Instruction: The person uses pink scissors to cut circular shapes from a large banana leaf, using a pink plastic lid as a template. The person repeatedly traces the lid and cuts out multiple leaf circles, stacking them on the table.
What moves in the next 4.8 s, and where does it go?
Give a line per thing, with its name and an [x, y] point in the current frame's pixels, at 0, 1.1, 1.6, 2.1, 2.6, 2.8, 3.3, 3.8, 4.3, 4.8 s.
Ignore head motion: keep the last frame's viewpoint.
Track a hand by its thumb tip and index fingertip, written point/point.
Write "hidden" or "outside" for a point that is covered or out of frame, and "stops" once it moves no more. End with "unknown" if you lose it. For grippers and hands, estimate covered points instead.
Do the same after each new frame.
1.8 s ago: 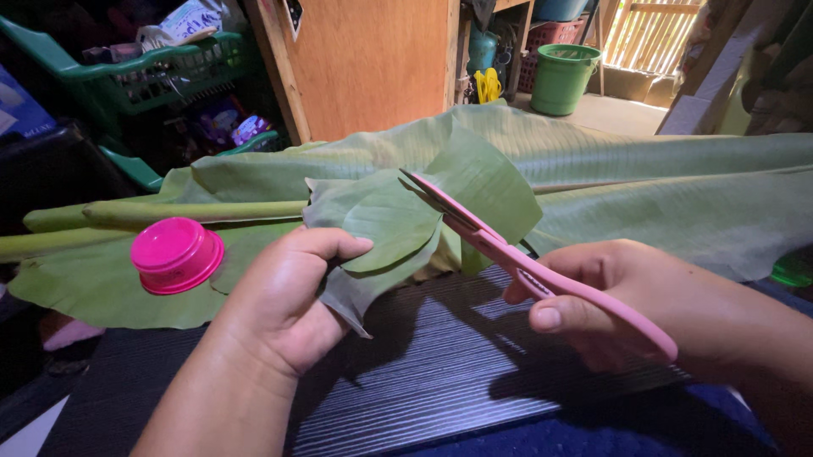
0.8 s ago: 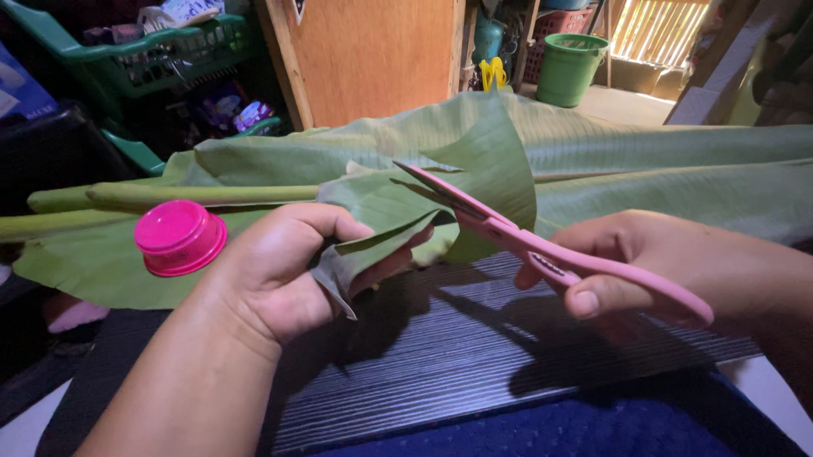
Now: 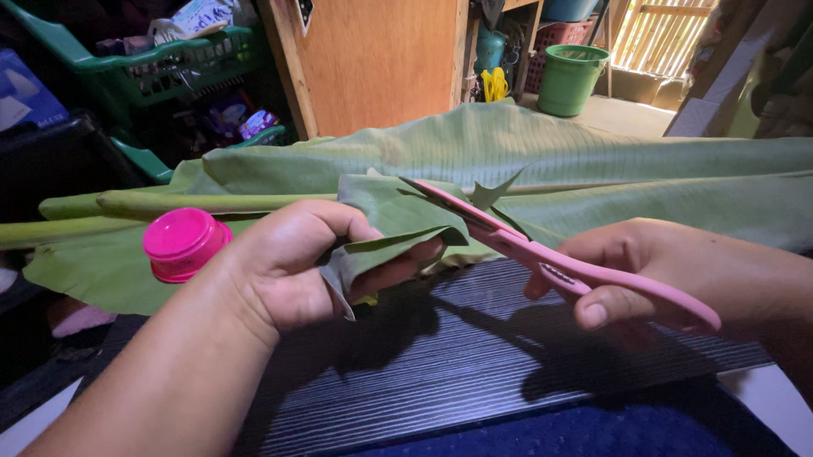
pink scissors: [540, 256] [627, 227] [485, 135] [522, 125] [541, 129] [538, 132] [572, 139] [497, 266] [481, 223] [488, 225]
round leaf template: [400, 222] [387, 257] [433, 265] [442, 221] [452, 188] [446, 188] [375, 175] [371, 160] [388, 165] [395, 163]
banana leaf piece: [375, 241] [371, 255] [425, 239] [442, 191] [436, 163] [429, 166] [353, 160] [349, 143] [368, 143] [374, 143]
large jagged leaf scrap: [483, 216] [448, 251] [419, 264] [389, 278] [501, 219] [504, 221] [450, 228] [427, 228] [437, 230] [440, 235]
left hand: [374, 233]/[422, 224] [355, 249]/[386, 225] [411, 238]/[445, 195] [417, 191]/[420, 184] [439, 180]/[437, 158] [451, 191]/[439, 164] [366, 175]/[362, 156] [361, 163]/[351, 148] [378, 168]/[365, 159] [381, 164]/[370, 146]
right hand: [576, 317]/[552, 294] [658, 265]/[593, 277] [457, 220]/[462, 185] [479, 193]/[496, 170] [494, 175]/[510, 160] [489, 177]/[508, 164] [527, 188]/[531, 193] [504, 289]/[491, 320] [462, 252]/[467, 291] [460, 253]/[475, 289]

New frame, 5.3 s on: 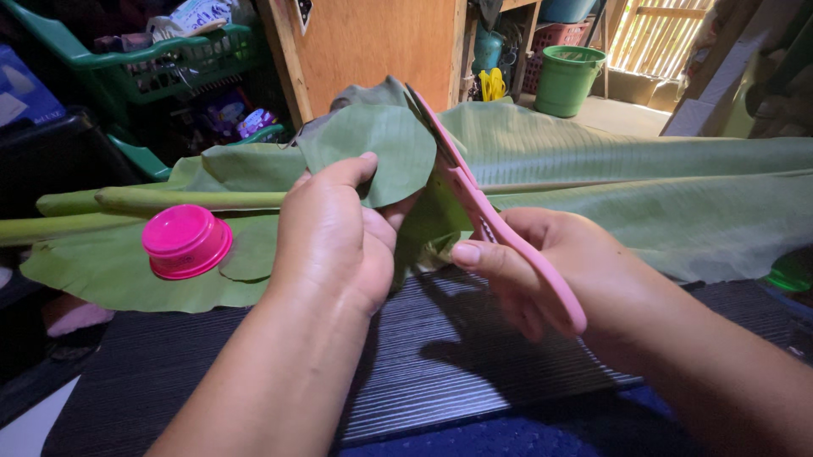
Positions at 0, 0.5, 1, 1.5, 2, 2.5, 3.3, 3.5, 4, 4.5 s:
pink scissors: [483, 213] [489, 209] [498, 203] [508, 207] [516, 213] [523, 211] [532, 220] [535, 222] [543, 231] [547, 234]
round leaf template: [381, 155] [383, 152] [389, 154] [389, 158] [392, 169] [399, 172] [409, 189] [412, 190] [418, 199] [414, 200]
banana leaf piece: [362, 133] [364, 130] [370, 131] [370, 136] [375, 147] [380, 146] [390, 164] [391, 164] [400, 176] [399, 174]
large jagged leaf scrap: [432, 222] [429, 220] [436, 222] [440, 228] [439, 238] [438, 241] [411, 279] [411, 280] [411, 290] [428, 280]
left hand: [365, 151]/[361, 136] [369, 150]/[368, 129] [378, 153]/[379, 131] [373, 157]/[378, 140] [375, 164]/[376, 142] [378, 167]/[392, 144] [387, 180]/[410, 163] [390, 180]/[415, 166] [396, 188]/[419, 182] [393, 188]/[409, 162]
right hand: [453, 248]/[481, 276] [468, 245]/[504, 284] [479, 245]/[504, 264] [489, 254]/[515, 266] [506, 261]/[517, 263] [518, 263]/[526, 259] [542, 280]/[537, 267] [544, 286]/[541, 270] [552, 296]/[553, 273] [557, 291]/[554, 275]

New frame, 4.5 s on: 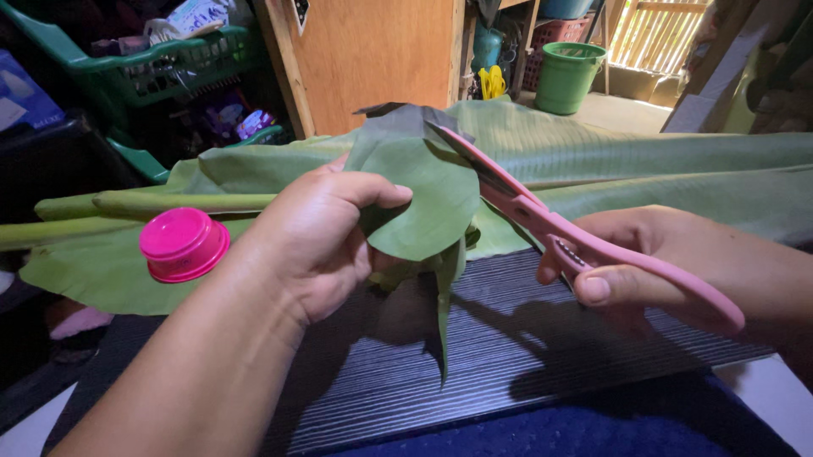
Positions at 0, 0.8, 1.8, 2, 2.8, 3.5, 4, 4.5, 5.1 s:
pink scissors: [559, 231] [558, 221] [565, 232] [565, 230] [567, 232] [567, 239] [569, 246] [553, 194] [555, 122]
round leaf template: [423, 198] [428, 195] [433, 212] [434, 211] [441, 225] [439, 232] [441, 240] [450, 261] [457, 210]
banana leaf piece: [406, 171] [411, 168] [418, 185] [419, 184] [428, 196] [426, 206] [429, 217] [440, 241] [455, 197]
large jagged leaf scrap: [438, 279] [438, 273] [412, 301] [410, 303] [384, 308] [382, 320] [383, 325] [409, 302] [409, 302]
left hand: [401, 186]/[417, 159] [408, 185]/[418, 162] [412, 197]/[428, 179] [414, 199]/[426, 178] [421, 214]/[441, 189] [419, 219]/[440, 200] [420, 231]/[442, 220] [436, 254]/[469, 222] [453, 187]/[447, 175]
right hand: [571, 289]/[566, 273] [579, 278]/[564, 272] [588, 291]/[568, 270] [589, 290]/[569, 269] [600, 294]/[585, 281] [602, 306]/[582, 285] [603, 315]/[588, 287] [549, 255]/[563, 255] [497, 181]/[504, 156]

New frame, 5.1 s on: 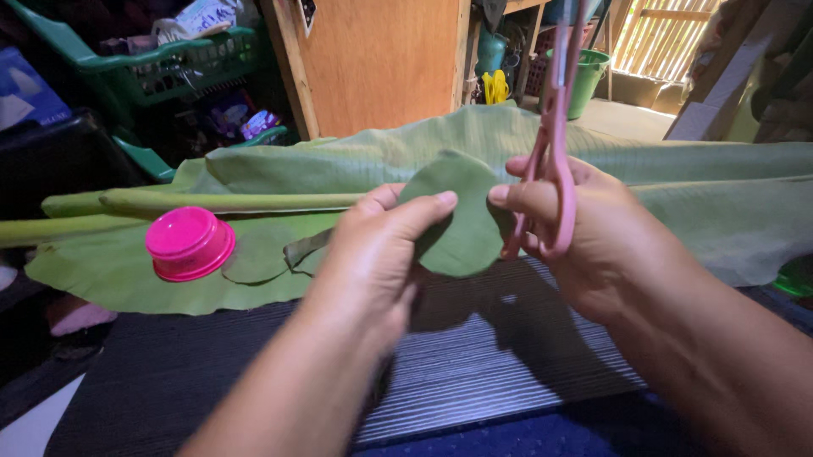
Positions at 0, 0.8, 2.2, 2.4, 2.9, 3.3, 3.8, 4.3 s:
pink scissors: [554, 133] [529, 192] [492, 226] [491, 219] [489, 221] [492, 216] [504, 219] [520, 223]
round leaf template: [457, 218] [408, 205] [399, 174] [398, 170] [398, 167] [396, 162] [394, 157] [403, 168]
banana leaf piece: [455, 206] [404, 195] [397, 164] [395, 160] [394, 158] [393, 153] [390, 148] [399, 159]
left hand: [453, 196]/[448, 184] [416, 195]/[408, 176] [409, 163]/[389, 140] [409, 161]/[387, 138] [407, 157]/[393, 136] [406, 154]/[384, 132] [405, 148]/[379, 125] [415, 159]/[404, 132]
right hand: [496, 191]/[504, 166] [492, 218]/[484, 248] [475, 267]/[497, 310] [473, 263]/[490, 318] [480, 272]/[497, 315] [478, 262]/[485, 294] [487, 272]/[494, 279] [500, 275]/[522, 278]

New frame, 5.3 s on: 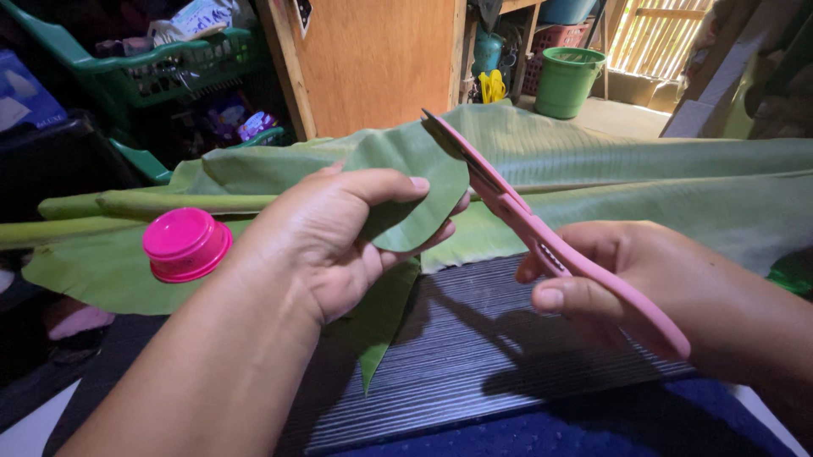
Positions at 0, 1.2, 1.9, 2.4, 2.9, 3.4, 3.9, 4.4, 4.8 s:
pink scissors: [540, 237] [554, 246] [539, 246] [552, 248] [539, 254] [538, 256] [545, 256] [557, 261] [565, 264]
round leaf template: [410, 188] [415, 209] [418, 215] [420, 215] [423, 232] [427, 238] [428, 239] [425, 247] [423, 255]
banana leaf piece: [406, 182] [412, 205] [415, 213] [416, 210] [422, 228] [426, 238] [427, 239] [423, 245] [421, 253]
left hand: [422, 182]/[417, 161] [412, 211]/[408, 224] [418, 216]/[409, 224] [418, 217]/[398, 231] [419, 235]/[394, 255] [414, 249]/[401, 266] [418, 247]/[398, 265] [423, 253]/[390, 261] [425, 263]/[401, 267]
right hand: [519, 300]/[536, 280] [555, 302]/[554, 286] [543, 312]/[544, 291] [551, 311]/[562, 296] [602, 290]/[534, 322] [565, 314]/[540, 313] [579, 315]/[556, 309] [575, 320]/[580, 308] [595, 337]/[574, 304]

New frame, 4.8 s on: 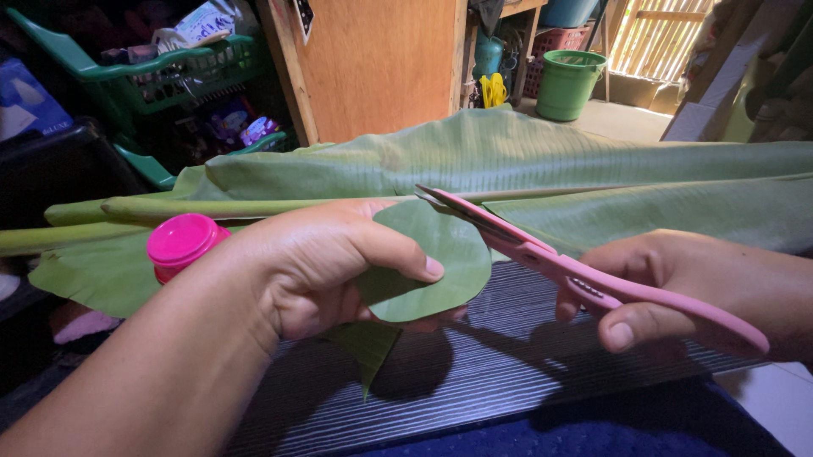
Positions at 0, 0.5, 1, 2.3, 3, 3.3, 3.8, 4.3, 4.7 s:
pink scissors: [568, 270] [569, 255] [526, 226] [554, 184] [568, 193] [571, 191] stops
round leaf template: [427, 261] [421, 277] [268, 250] [489, 248] [504, 259] stops
banana leaf piece: [426, 260] [420, 277] [268, 253] [284, 262] [284, 262] [286, 258] [288, 254] [268, 253] [268, 253]
large jagged leaf scrap: [368, 345] [368, 345] [368, 345] [368, 345] [381, 325] [363, 320] [363, 320] [397, 293] [338, 332]
thin leaf strip: hidden hidden [428, 319] [428, 319] [428, 319] [428, 319] [428, 319] [431, 286] [432, 267]
left hand: [429, 270]/[406, 273] [412, 283]/[393, 277] [272, 247]/[244, 226] [450, 241]/[382, 180] [434, 282]/[379, 227] [316, 254]/[306, 214] [271, 254]/[281, 226] [436, 321]/[409, 253] [357, 322]/[367, 288]
right hand: [598, 343]/[577, 309] [560, 309]/[577, 300] [513, 262]/[525, 288] [510, 228]/[517, 204] [524, 230]/[527, 213] [526, 230]/[529, 213] [527, 233]/[530, 217] [523, 234]/[528, 215] [522, 227]/[527, 212]

